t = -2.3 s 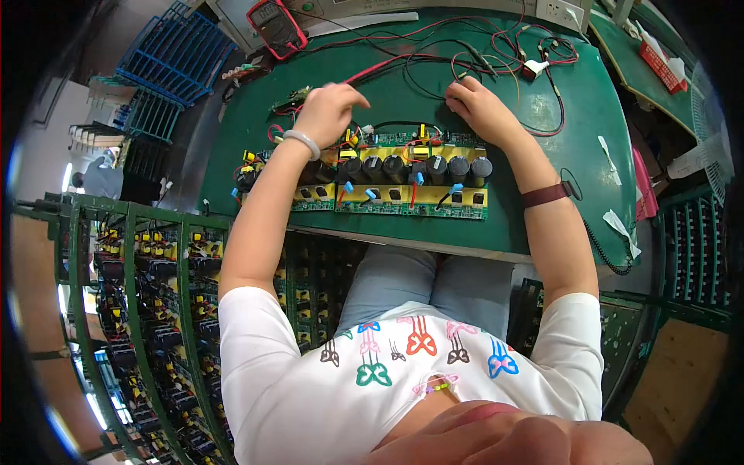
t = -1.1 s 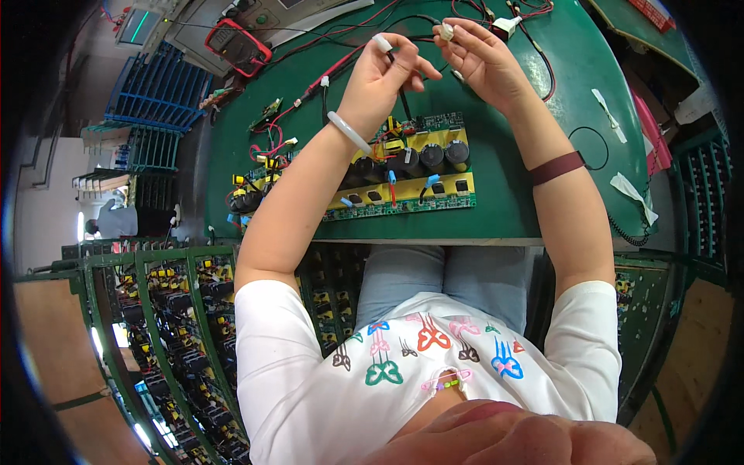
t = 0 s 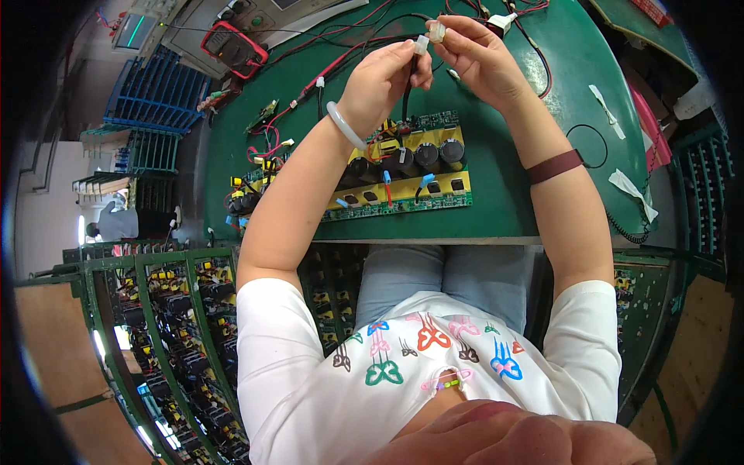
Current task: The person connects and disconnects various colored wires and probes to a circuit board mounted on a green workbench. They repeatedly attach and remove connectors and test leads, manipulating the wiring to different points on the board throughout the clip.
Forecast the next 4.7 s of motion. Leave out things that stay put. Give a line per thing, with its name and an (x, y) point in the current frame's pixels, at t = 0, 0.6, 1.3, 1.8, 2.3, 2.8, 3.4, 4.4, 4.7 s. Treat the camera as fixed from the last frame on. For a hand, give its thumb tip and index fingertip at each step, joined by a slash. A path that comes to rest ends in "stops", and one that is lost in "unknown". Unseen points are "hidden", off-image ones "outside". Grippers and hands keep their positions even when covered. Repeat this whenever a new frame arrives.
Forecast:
black board cable with white plug: (421, 45) (420, 48) (423, 50) (418, 49) (364, 49) (363, 68) stops
red-black lead with translucent connector: (437, 33) (433, 34) (435, 38) (427, 40) (364, 60) stops
pink wires with small white plug: (287, 142) (287, 142) (287, 142) (287, 142) (287, 142) (287, 142) (287, 144) (351, 115) (383, 139)
small green circuit board with LED: (263, 116) (263, 116) (263, 116) (263, 116) (263, 116) (263, 116) (263, 116) (267, 123) (281, 129)
left hand: (410, 38)/(422, 71) (407, 39)/(408, 69) (411, 42)/(413, 67) (407, 40)/(418, 59) (360, 54)/(376, 56) (292, 226)/(315, 208) (280, 157)/(278, 147) (333, 115)/(337, 108) (370, 139)/(369, 132)
right hand: (455, 35)/(441, 19) (455, 37)/(443, 23) (451, 35)/(441, 26) (440, 45)/(433, 34) (502, 15)/(502, 10) (493, 33)/(495, 11) (503, 25)/(506, 20) (497, 28)/(501, 20) (497, 28)/(501, 20)

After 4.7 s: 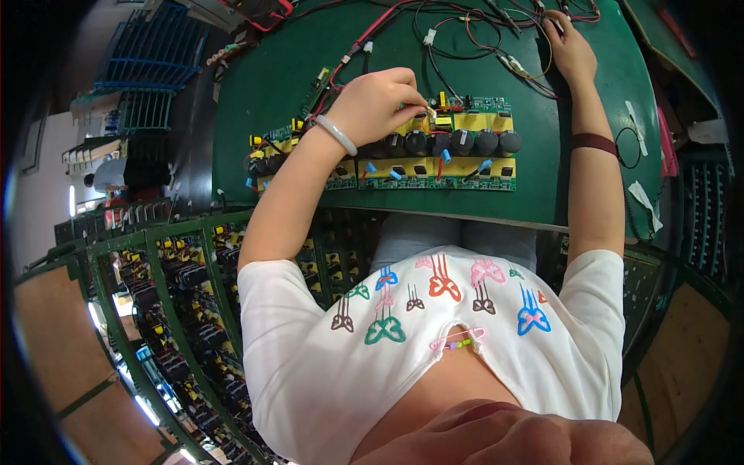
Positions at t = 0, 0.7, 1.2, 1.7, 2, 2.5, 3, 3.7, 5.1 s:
black test probe: hidden hidden hidden hidden hidden (523, 3) outside (602, 25) (531, 208)
yellow ground wire with clip: hidden hidden hidden hidden hidden hidden hidden (563, 166) (438, 166)
left hand: (419, 111)/(419, 104) (423, 109)/(417, 105) (426, 111)/(416, 107) (430, 110)/(426, 109) (429, 105)/(434, 94) (394, 199)/(403, 188) (411, 200)/(420, 181) (550, 249)/(562, 253) (462, 201)/(464, 197)
right hand: (545, 21)/(548, 14) (547, 21)/(551, 14) (546, 20)/(550, 13) (548, 19)/(551, 13) (553, 19)/(557, 16) (507, 2)/(517, 1) outside/(520, 0) outside (500, 196)/(513, 197)

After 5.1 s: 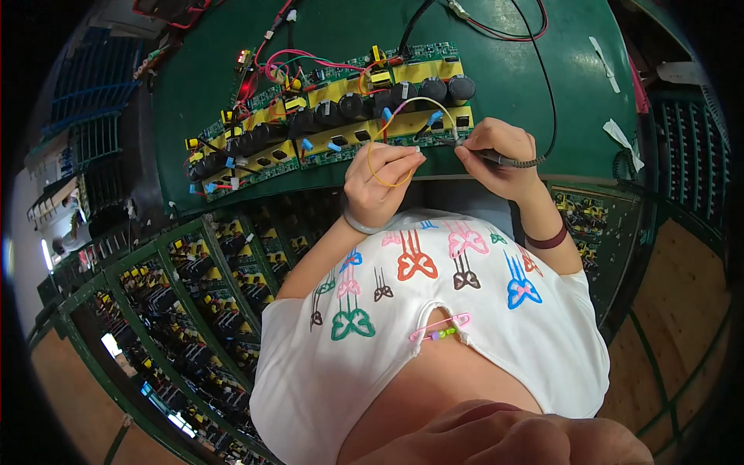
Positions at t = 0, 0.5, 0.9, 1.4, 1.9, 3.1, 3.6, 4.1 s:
black test probe: (498, 158) (492, 159) (499, 163) (500, 157) (523, 159) (518, 150) (540, 98) (477, 18)
yellow ground wire with clip: (384, 128) (381, 128) (396, 117) (406, 114) (415, 105) (432, 106) (417, 81) (405, 79)
right hand: (459, 150)/(474, 149) (458, 150)/(473, 148) (460, 149)/(474, 149) (462, 143)/(476, 143) (488, 139)/(499, 146) (484, 133)/(499, 140) (500, 86)/(515, 91) (461, 19)/(464, 23)

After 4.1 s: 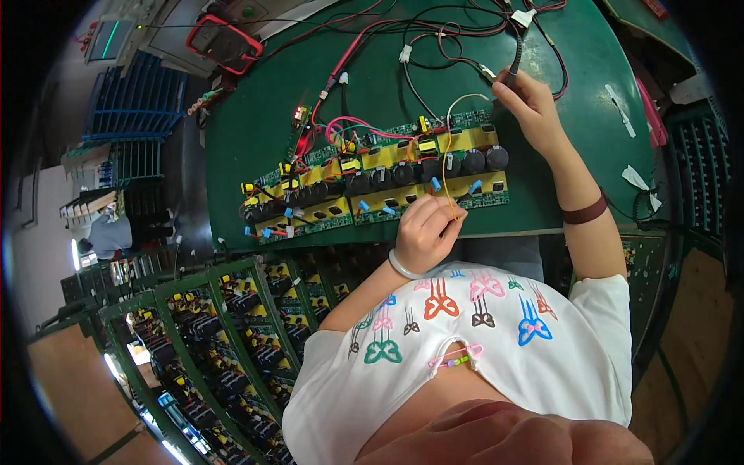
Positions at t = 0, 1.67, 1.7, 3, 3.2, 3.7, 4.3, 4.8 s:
black test probe: (507, 84) (502, 88) (498, 88) (492, 93) (490, 91) (533, 49) (519, 16) hidden
yellow ground wire with clip: (448, 145) (435, 143) (432, 144) (424, 160) (425, 160) (512, 174) hidden hidden
left hand: (459, 215)/(459, 213) (466, 216)/(462, 213) (467, 215)/(462, 212) (469, 213)/(462, 212) (469, 211)/(463, 210) (497, 226)/(499, 220) (518, 189)/(517, 180) (399, 124)/(405, 112)
right hand: (494, 86)/(496, 88) (492, 88)/(492, 91) (488, 89)/(488, 92) (480, 96)/(481, 99) (480, 93)/(482, 98) (524, 57)/(522, 58) (507, 23)/(522, 9) (412, 42)/(428, 33)

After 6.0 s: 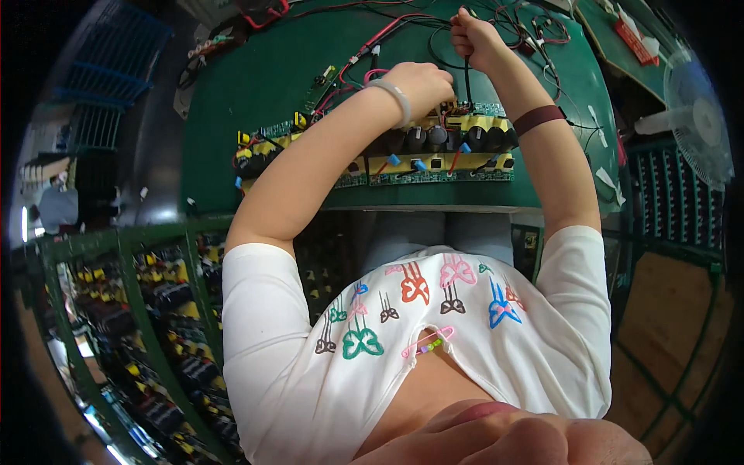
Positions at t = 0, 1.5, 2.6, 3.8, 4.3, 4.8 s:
black board cable with white plug: (460, 22) (411, 58) stops
red-black lead with translucent connector: (460, 14) (452, 89) (453, 90) hidden hidden hidden
left hand: (419, 101)/(445, 99) (361, 120)/(359, 116) (362, 122)/(358, 118) (338, 119)/(335, 111) (347, 117)/(344, 113) (368, 91)/(360, 86)
right hand: (459, 11)/(451, 21) (457, 80)/(449, 77) (455, 82)/(447, 78) (418, 83)/(421, 81) (427, 84)/(425, 82) (436, 84)/(432, 82)

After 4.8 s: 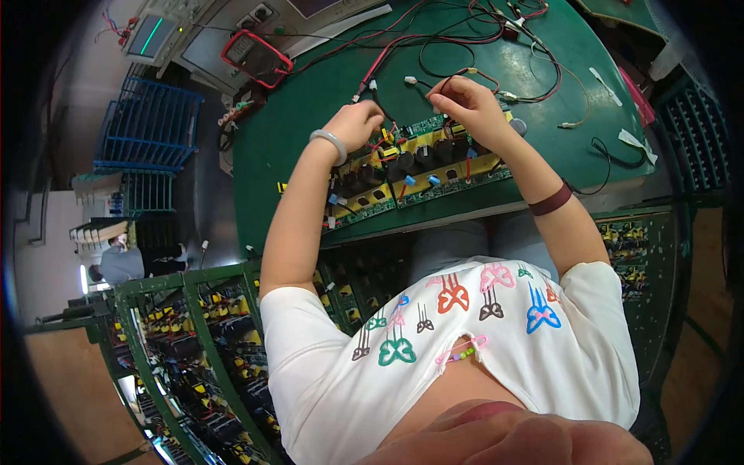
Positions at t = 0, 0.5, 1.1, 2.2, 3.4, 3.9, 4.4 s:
red-black lead with translucent connector: hidden (429, 89) (427, 84) (419, 94) (388, 72) stops
yellow ground wire with clip: (563, 77) (563, 77) (563, 77) (563, 77) hidden hidden (555, 109)
black board cable with white plug: (373, 85) (422, 73) (420, 90) (419, 100) (384, 79) stops
left hand: (383, 121)/(375, 118) (403, 79)/(415, 76) (418, 98)/(418, 91) (419, 103)/(418, 101) (395, 203)/(398, 179) (408, 223)/(414, 206) (542, 218)/(538, 146)
right hand: (434, 99)/(431, 98) (448, 80)/(434, 77) (456, 79)/(442, 73) (442, 86)/(429, 83) (503, 35)/(504, 17) (524, 35)/(526, 22) (568, 53)/(569, 61)

